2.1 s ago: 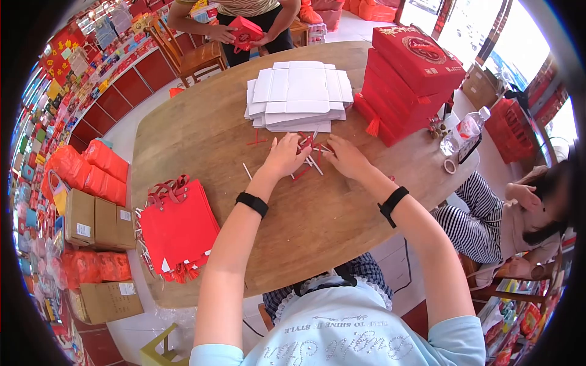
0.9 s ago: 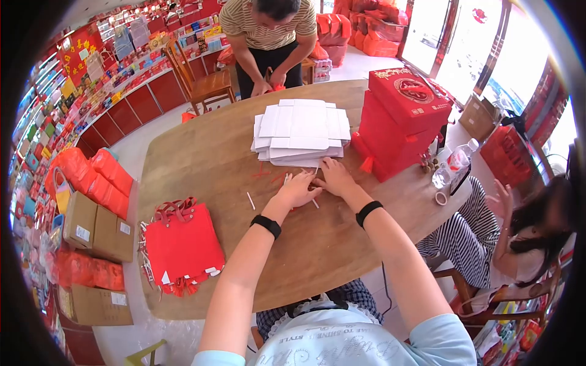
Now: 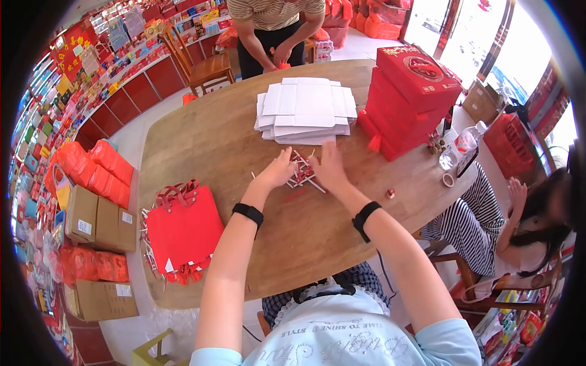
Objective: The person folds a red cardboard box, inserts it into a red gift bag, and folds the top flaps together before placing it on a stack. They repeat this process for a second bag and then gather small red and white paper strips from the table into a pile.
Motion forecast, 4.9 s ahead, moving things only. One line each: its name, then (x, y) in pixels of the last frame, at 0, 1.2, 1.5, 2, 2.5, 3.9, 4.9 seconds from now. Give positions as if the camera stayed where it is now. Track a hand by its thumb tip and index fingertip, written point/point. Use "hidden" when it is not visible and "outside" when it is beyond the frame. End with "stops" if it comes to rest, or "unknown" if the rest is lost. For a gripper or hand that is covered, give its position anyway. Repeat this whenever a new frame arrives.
red and white paper strips: (301, 171) (251, 173) (241, 174) (202, 165) (178, 177) (159, 218) (160, 231)
stack of flat red gift bags: (183, 231) (183, 231) (194, 231) (199, 234) (202, 235) (249, 284) (252, 280)
left hand: (295, 162)/(288, 148) (243, 174)/(228, 160) (182, 199)/(172, 187) (158, 234)/(144, 224) (158, 230)/(145, 225) (193, 310)/(186, 302) (192, 304)/(180, 290)
right hand: (307, 161)/(324, 141) (244, 174)/(254, 151) (234, 180)/(238, 157) (197, 171)/(196, 154) (174, 181)/(169, 167) (156, 218)/(155, 197) (195, 230)/(180, 228)

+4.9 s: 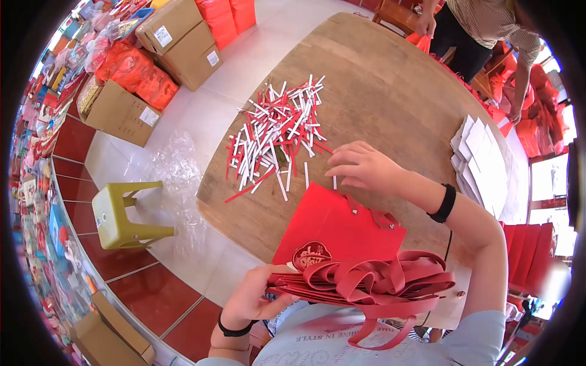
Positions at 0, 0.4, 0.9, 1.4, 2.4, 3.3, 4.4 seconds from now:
stack of flat red gift bags: (353, 285) (347, 284) (342, 272) (333, 247) (380, 260) (357, 251) (346, 259)
left hand: (296, 293)/(291, 265) (297, 295)/(293, 272) (295, 284)/(283, 263) (295, 244)/(287, 212) (313, 263)/(302, 214) (311, 265)/(324, 250) (283, 317)/(306, 289)
right hand: (344, 185)/(329, 163) (357, 188)/(341, 176) (360, 192)/(340, 177) (420, 179)/(414, 175) (430, 310)/(452, 284) (434, 328)/(441, 309) (408, 308)/(412, 296)

